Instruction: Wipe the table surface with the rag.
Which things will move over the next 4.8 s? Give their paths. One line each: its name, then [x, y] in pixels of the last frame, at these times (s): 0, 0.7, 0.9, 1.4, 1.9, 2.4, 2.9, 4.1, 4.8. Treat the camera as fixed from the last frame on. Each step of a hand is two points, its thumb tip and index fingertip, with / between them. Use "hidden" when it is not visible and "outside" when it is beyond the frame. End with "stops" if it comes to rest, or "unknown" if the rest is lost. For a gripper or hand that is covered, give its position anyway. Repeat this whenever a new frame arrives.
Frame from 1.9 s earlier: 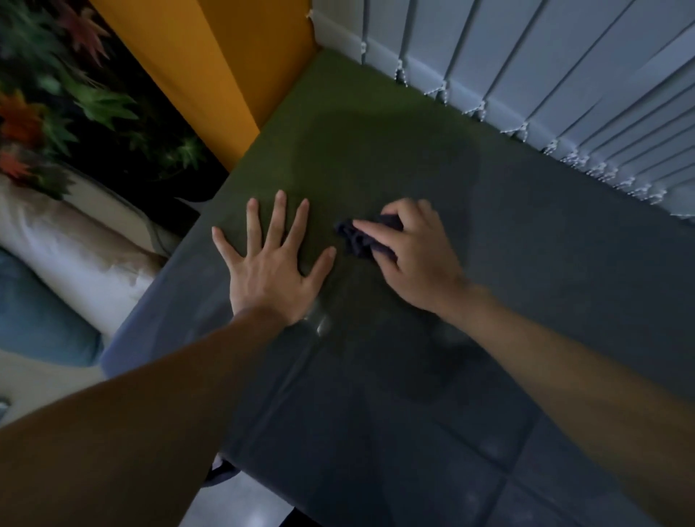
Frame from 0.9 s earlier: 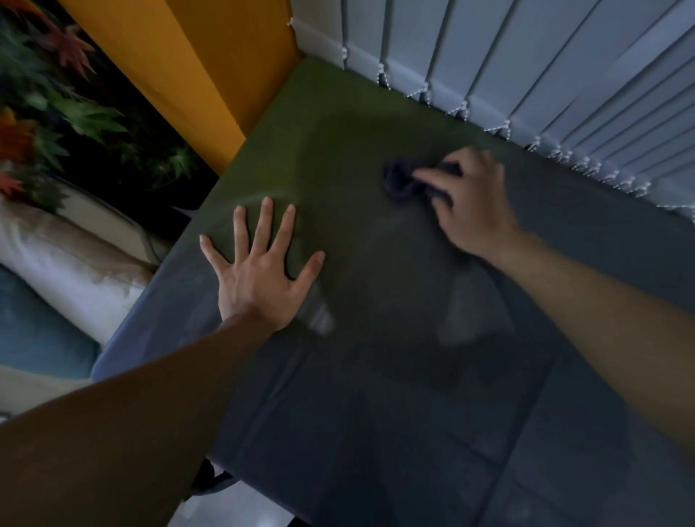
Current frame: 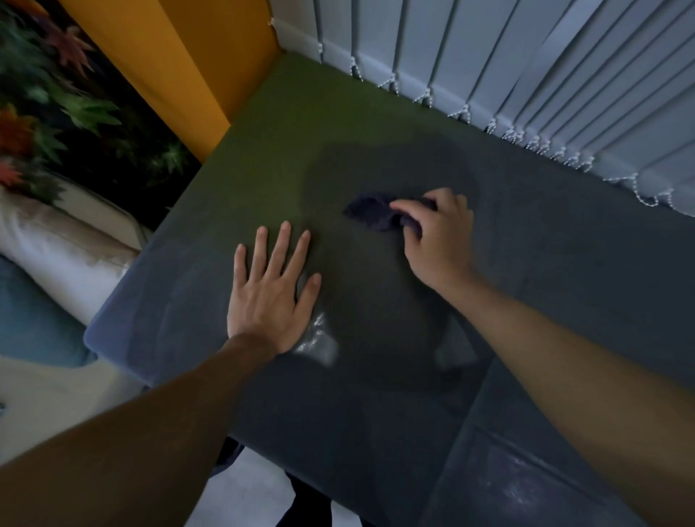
dark purple rag: [386, 213] [346, 341] [344, 338] [335, 422] [385, 370] [425, 313] [450, 222] [503, 221] [556, 199]
left hand: [312, 273]/[301, 233] [299, 272]/[297, 235] [303, 275]/[302, 238] [317, 284]/[318, 245] [344, 273]/[340, 233] [397, 248]/[382, 202] [396, 249]/[382, 204] [395, 250]/[382, 206] [485, 255]/[473, 208]
right hand: [408, 222]/[396, 203] [360, 362]/[345, 339] [359, 364]/[351, 336] [341, 457]/[330, 426] [396, 404]/[384, 375] [447, 335]/[432, 311] [474, 227]/[459, 212] [513, 250]/[509, 224] [576, 229]/[563, 202]

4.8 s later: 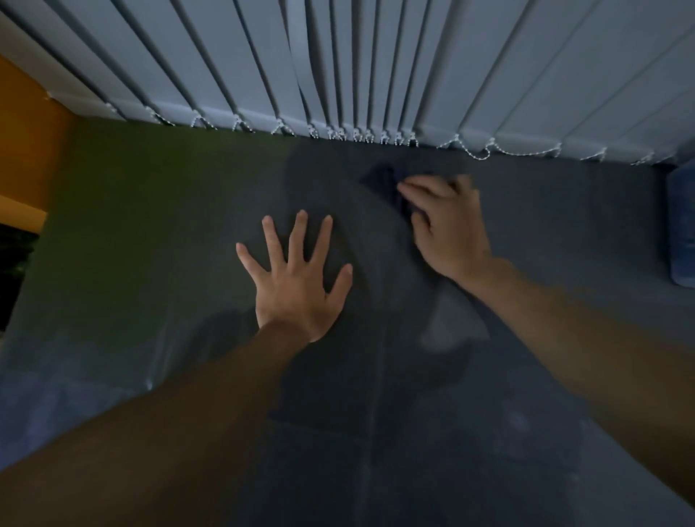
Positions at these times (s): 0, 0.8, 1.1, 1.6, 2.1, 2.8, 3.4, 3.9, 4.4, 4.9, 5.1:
dark purple rag: [392, 186] [391, 204] [395, 210] [381, 329] [370, 439] [406, 470] [501, 340] [485, 254] [501, 204] [595, 179] [549, 191]
left hand: [345, 265]/[322, 221] [344, 264]/[321, 221] [339, 263]/[322, 222] [321, 283]/[314, 251] [311, 366]/[311, 326] [371, 355]/[364, 310] [442, 279]/[434, 238] stops
right hand: [419, 208]/[401, 186] [412, 228]/[391, 209] [427, 233]/[407, 211] [404, 363]/[382, 342] [404, 464]/[379, 444] [429, 509]/[404, 481] [534, 372]/[513, 342] [513, 281]/[489, 257] [536, 228]/[515, 200] [616, 207]/[612, 179] [559, 234]/[544, 207]

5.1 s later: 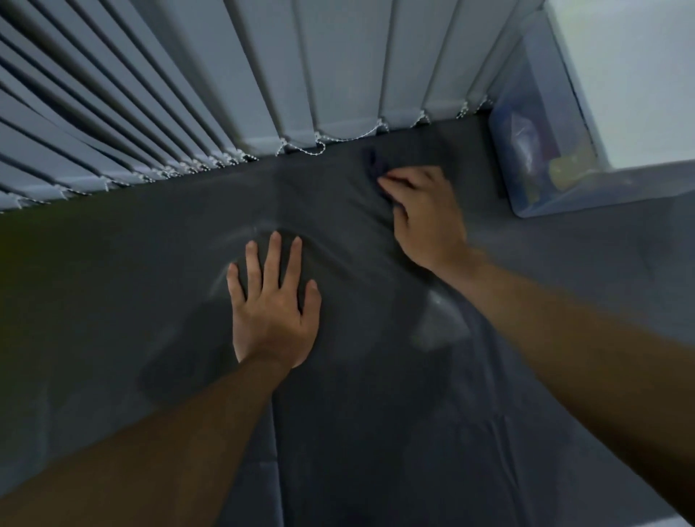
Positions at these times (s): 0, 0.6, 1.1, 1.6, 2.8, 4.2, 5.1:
dark purple rag: [380, 167] [451, 215] [474, 302] [466, 378] [559, 398] [603, 229] [662, 371]
left hand: [307, 282]/[289, 242] [323, 286]/[292, 242] [330, 296]/[317, 253] [399, 306]/[398, 259] [509, 312]/[504, 259] [507, 308]/[488, 248] [510, 312]/[515, 274]
right hand: [402, 204]/[384, 183] [482, 245]/[472, 218] [483, 351]/[477, 318] [486, 425]/[479, 392] [581, 449]/[576, 416] [623, 262]/[615, 233] [662, 424]/[655, 384]

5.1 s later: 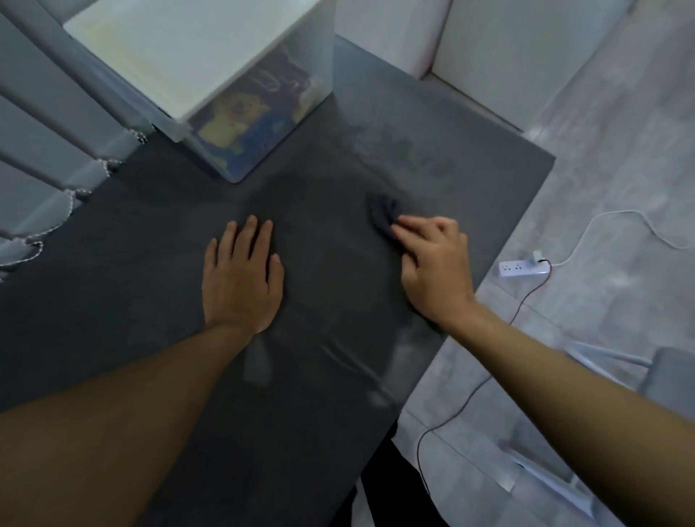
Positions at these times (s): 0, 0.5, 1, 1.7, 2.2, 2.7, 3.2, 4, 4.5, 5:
dark purple rag: [387, 215] [413, 227] [385, 175] [336, 121] [340, 107] [369, 73] [435, 89] [450, 153] [380, 139] [365, 116]
left hand: [275, 255]/[262, 225] [341, 204]/[314, 169] [340, 203]/[314, 166] [338, 205]/[312, 169] [338, 203]/[312, 168] [338, 203]/[312, 169] [339, 205]/[313, 170] [341, 205]/[314, 168] [340, 203]/[312, 167] [341, 205]/[303, 167]
right hand: [411, 249]/[394, 226] [451, 252]/[428, 232] [421, 190]/[401, 174] [362, 140]/[342, 130] [368, 119]/[347, 109] [396, 87]/[378, 78] [441, 121]/[427, 104] [455, 193]/[439, 169] [399, 169]/[380, 152] [386, 135]/[373, 119]

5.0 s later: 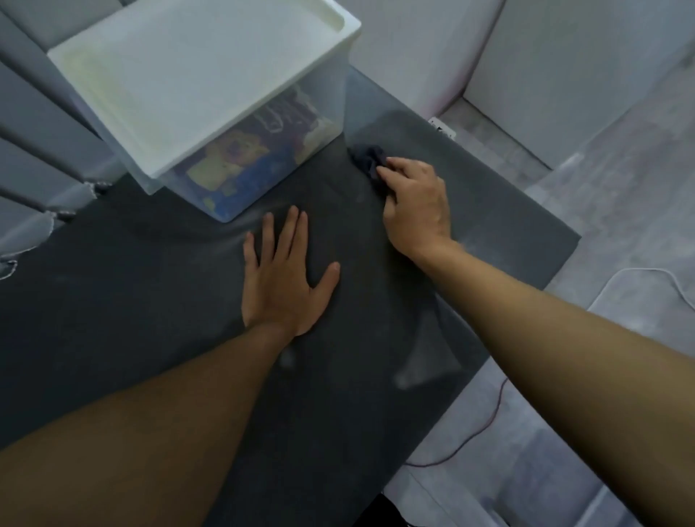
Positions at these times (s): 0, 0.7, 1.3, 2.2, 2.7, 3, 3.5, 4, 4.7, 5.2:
dark purple rag: [374, 166] [315, 267] [400, 267] [366, 301] [275, 367] [196, 403] [186, 319] [176, 226] [223, 240] [262, 260]
left hand: [334, 262]/[300, 213] [260, 318]/[241, 277] [312, 291]/[290, 246] [301, 297]/[282, 251] [172, 343]/[156, 299] [136, 342]/[117, 301] [130, 342]/[114, 299] [138, 341]/[116, 298] [136, 341]/[116, 297] [144, 345]/[141, 303]
right hand: [394, 190]/[383, 169] [354, 283]/[333, 264] [415, 305]/[398, 277] [403, 331]/[384, 304] [315, 388]/[297, 363] [232, 441]/[210, 418] [223, 333]/[208, 315] [195, 258]/[187, 225] [248, 259]/[237, 236] [298, 293]/[273, 273]

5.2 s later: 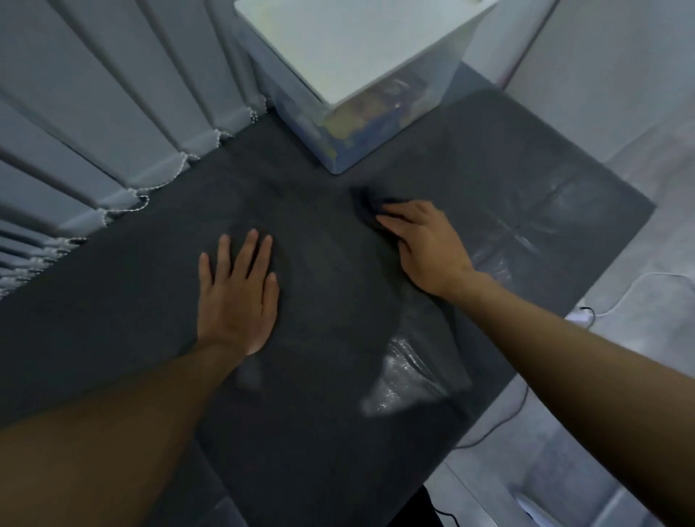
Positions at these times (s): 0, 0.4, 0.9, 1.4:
dark purple rag: [376, 206] [421, 227] [547, 175] [569, 169]
left hand: [271, 274]/[262, 240] [378, 251]/[364, 213] [430, 250]/[400, 209] [438, 226]/[408, 179]
right hand: [408, 237]/[383, 219] [458, 250]/[435, 236] [567, 204]/[555, 179] [564, 178]/[576, 144]

